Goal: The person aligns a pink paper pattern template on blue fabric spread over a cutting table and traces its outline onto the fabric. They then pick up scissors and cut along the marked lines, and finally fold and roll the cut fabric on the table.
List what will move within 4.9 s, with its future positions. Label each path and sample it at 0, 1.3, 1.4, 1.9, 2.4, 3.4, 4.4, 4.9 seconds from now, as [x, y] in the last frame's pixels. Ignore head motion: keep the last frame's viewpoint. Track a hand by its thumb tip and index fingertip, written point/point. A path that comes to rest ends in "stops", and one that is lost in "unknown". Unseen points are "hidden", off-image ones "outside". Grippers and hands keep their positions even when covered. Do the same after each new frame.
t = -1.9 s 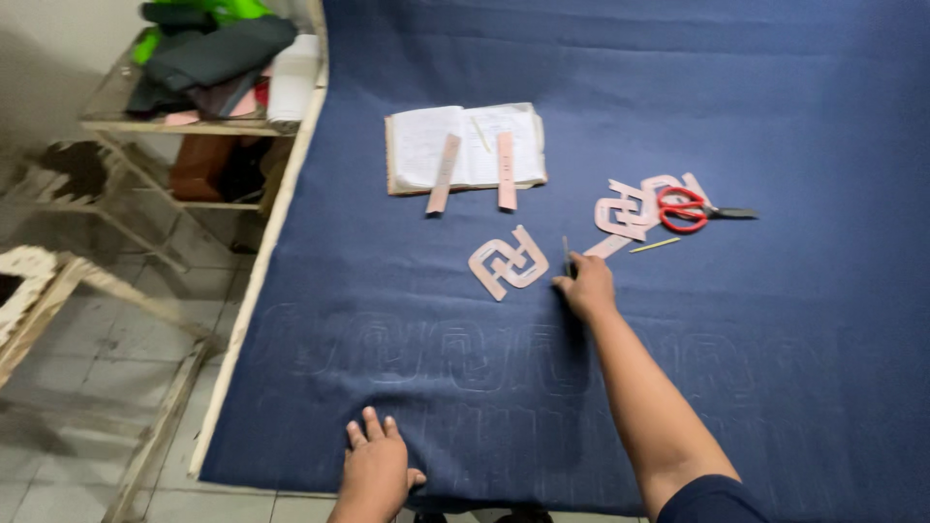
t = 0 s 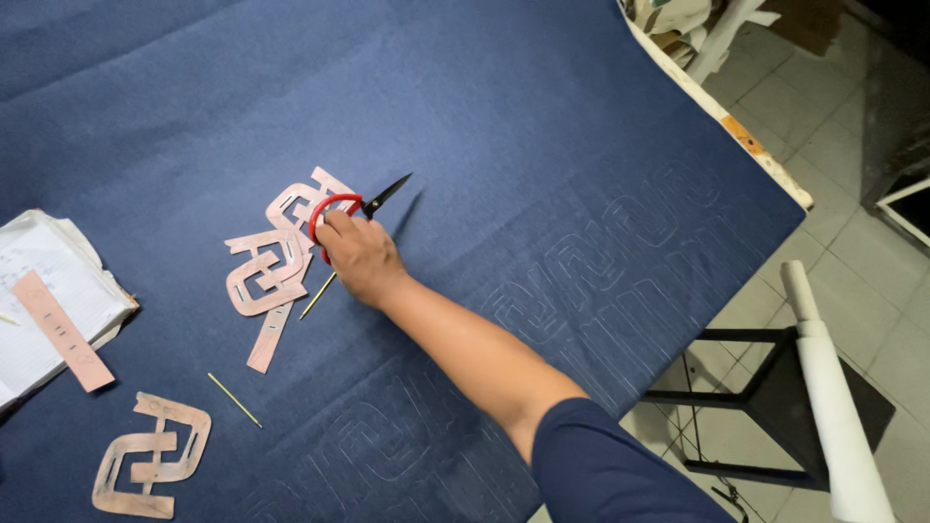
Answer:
red-handled scissors: [356, 214] [616, 395] [638, 381] [708, 298] [753, 245] [750, 195] [740, 199] [739, 199]
blue fabric piece with traced outlines: [559, 392] [559, 392] [559, 392] [559, 392] [559, 392] [654, 317] stops
left hand: [273, 490]/[235, 470] [600, 367]/[594, 364] [637, 357]/[625, 351] [731, 289]/[713, 271] [694, 295]/[701, 268] [726, 259]/[717, 223] [735, 246]/[728, 244] [739, 243]/[733, 239]
right hand: [323, 243]/[313, 230] [648, 429]/[637, 406] [658, 410]/[649, 380] [699, 331]/[696, 308] [748, 260]/[746, 246] [771, 203]/[747, 201] [763, 205]/[745, 197] [761, 208]/[746, 197]

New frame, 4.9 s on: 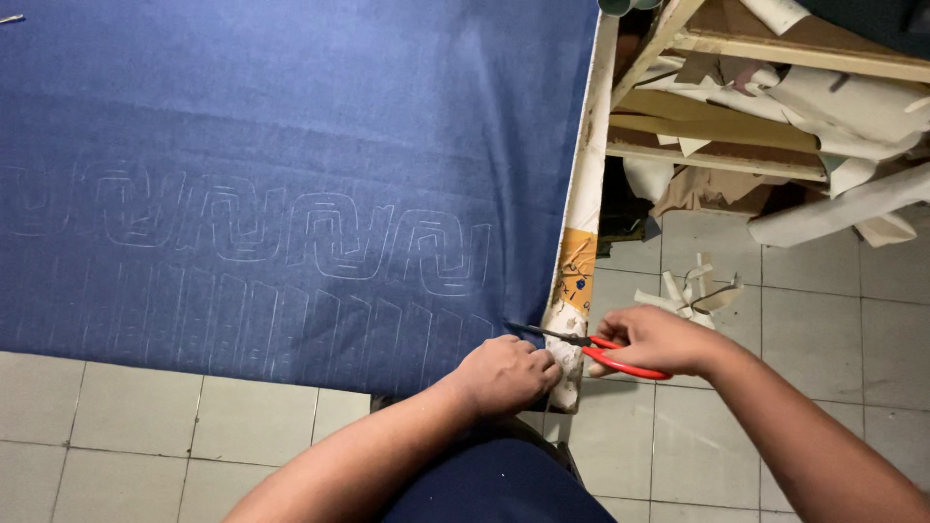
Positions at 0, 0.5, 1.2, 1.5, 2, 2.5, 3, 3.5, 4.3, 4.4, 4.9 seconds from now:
red-handled scissors: [599, 347] [592, 345] [573, 329] [571, 324] [566, 326] [539, 323] [521, 318] [500, 313] [479, 307] [483, 305] [460, 300]
blue fabric piece with traced outlines: [276, 331] [275, 331] [260, 325] [254, 326] [248, 325] [245, 324] [239, 323] [225, 321] [204, 324] [199, 323] [181, 318]
left hand: [538, 382]/[543, 373] [543, 392]/[547, 386] [545, 394]/[552, 386] [540, 385]/[549, 376] [535, 376]/[536, 370] [535, 382]/[537, 379] [534, 389]/[543, 382] [539, 387]/[547, 382] [511, 366]/[521, 357] [515, 368]/[525, 357] [503, 358]/[513, 347]
right hand: [593, 373]/[611, 354] [583, 366]/[603, 351] [569, 349]/[583, 336] [569, 336]/[583, 331] [565, 347]/[578, 332] [535, 336]/[551, 327] [523, 332]/[539, 323] [500, 328]/[518, 318] [479, 319]/[497, 312] [481, 313]/[498, 312] [456, 312]/[475, 309]

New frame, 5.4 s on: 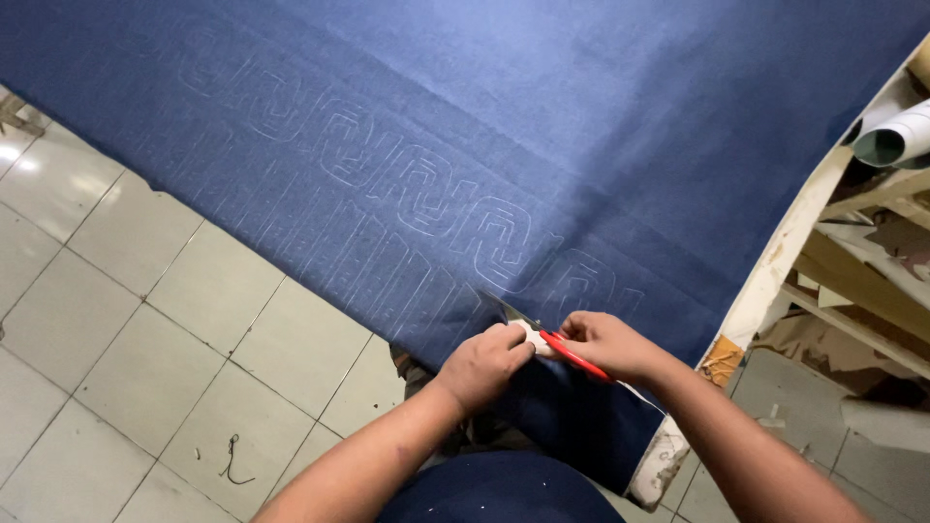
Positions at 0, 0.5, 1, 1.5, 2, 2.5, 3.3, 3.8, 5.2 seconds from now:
red-handled scissors: [548, 337] [531, 321] [514, 307] [496, 293] [503, 297] [478, 277] [440, 245] [421, 223] [388, 200]
blue fabric piece with traced outlines: [334, 254] [330, 258] [339, 257] [337, 251] [337, 251] [334, 252] [313, 240] [308, 226] [274, 206]
left hand: [520, 357]/[528, 350] [519, 372]/[527, 366] [513, 366]/[518, 361] [482, 339]/[485, 336] [454, 308]/[460, 306] [459, 326]/[466, 324] [413, 273]/[420, 273] [420, 290]/[426, 282] [372, 257]/[378, 244]
right hand: [541, 345]/[559, 349] [528, 327]/[543, 332] [508, 312]/[523, 319] [489, 298]/[505, 308] [495, 301]/[511, 311] [469, 284]/[488, 294] [429, 247]/[450, 257] [415, 228]/[433, 241] [380, 204]/[401, 216]

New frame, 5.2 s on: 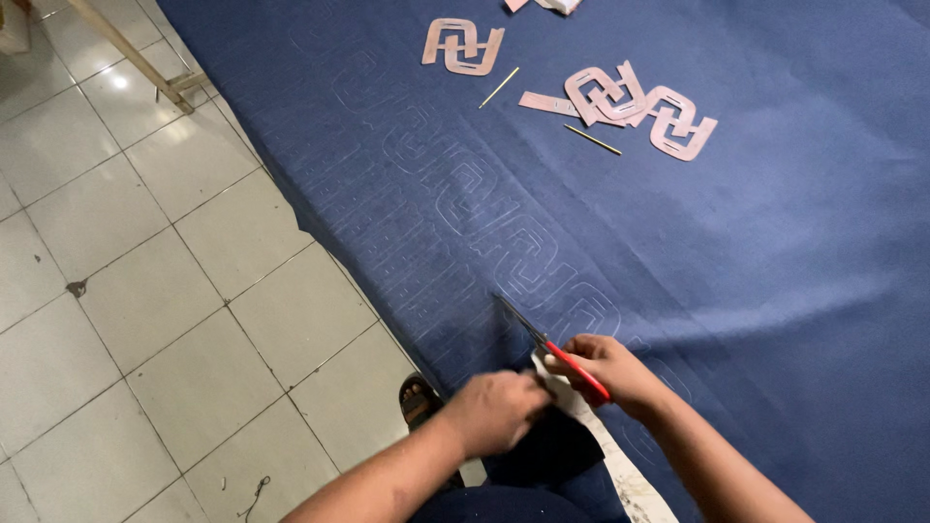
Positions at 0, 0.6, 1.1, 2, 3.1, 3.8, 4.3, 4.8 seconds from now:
red-handled scissors: [555, 352] [538, 338] [517, 320] [518, 335] [495, 298] [477, 274] [455, 252] [448, 243]
blue fabric piece with traced outlines: [443, 320] [423, 295] [416, 290] [390, 259] [373, 239] [367, 233] [356, 215] [346, 199]
left hand: [528, 412]/[539, 401] [511, 377]/[515, 375] [512, 386]/[509, 379] [469, 360]/[465, 356] [440, 296]/[448, 299] [434, 316]/[438, 312] [419, 271]/[421, 273] [401, 240]/[406, 245]
right hand: [549, 356]/[560, 370] [531, 338]/[539, 352] [513, 324]/[521, 338] [506, 336]/[518, 347] [480, 300]/[489, 312] [466, 275]/[478, 286] [449, 253]/[461, 267] [437, 242]/[448, 256]

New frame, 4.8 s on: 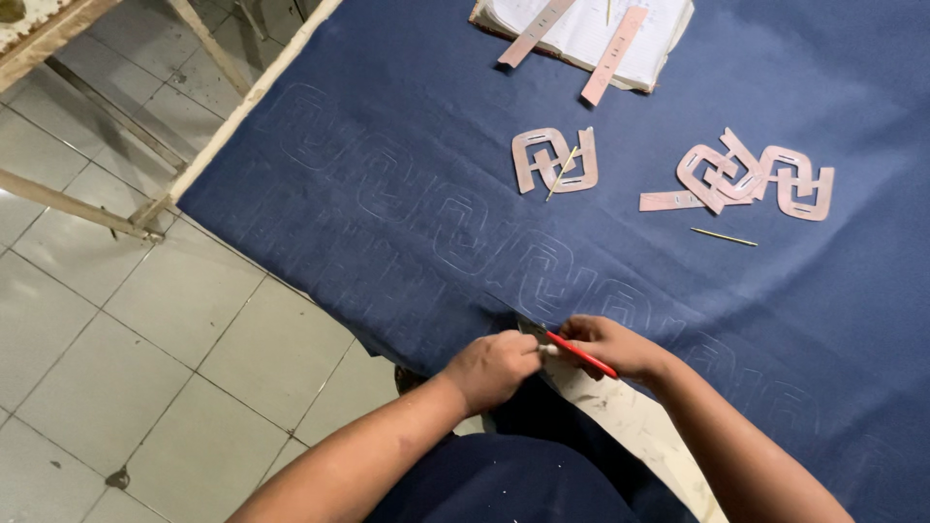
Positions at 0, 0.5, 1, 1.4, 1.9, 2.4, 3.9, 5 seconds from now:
red-handled scissors: [559, 341] [549, 333] [526, 312] [491, 289] [468, 281] [451, 268] [380, 224] [296, 174]
blue fabric piece with traced outlines: [443, 334] [436, 324] [427, 317] [416, 304] [448, 352] [434, 340] [383, 332] [338, 281]
left hand: [523, 362]/[529, 366] [510, 354]/[515, 356] [490, 338]/[498, 337] [477, 328]/[483, 330] [462, 315]/[463, 321] [433, 298]/[435, 303] [400, 301]/[395, 300] [380, 326]/[375, 322]
right hand: [553, 348]/[560, 352] [553, 341]/[556, 348] [524, 322]/[539, 326] [490, 293]/[504, 304] [480, 294]/[490, 304] [463, 286]/[479, 291] [403, 243]/[419, 256] [314, 194]/[344, 203]

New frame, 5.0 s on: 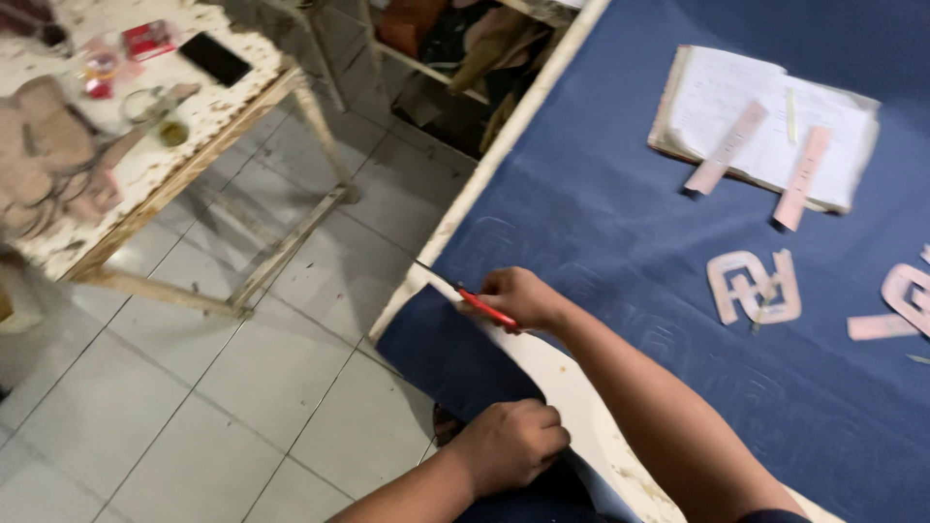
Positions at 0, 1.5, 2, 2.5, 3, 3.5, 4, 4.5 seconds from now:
red-handled scissors: [472, 299] hidden [588, 311] stops
blue fabric piece with traced outlines: [501, 400] [668, 396] outside outside [908, 423] outside outside [925, 434]
right hand: [462, 302]/[485, 306] outside unknown

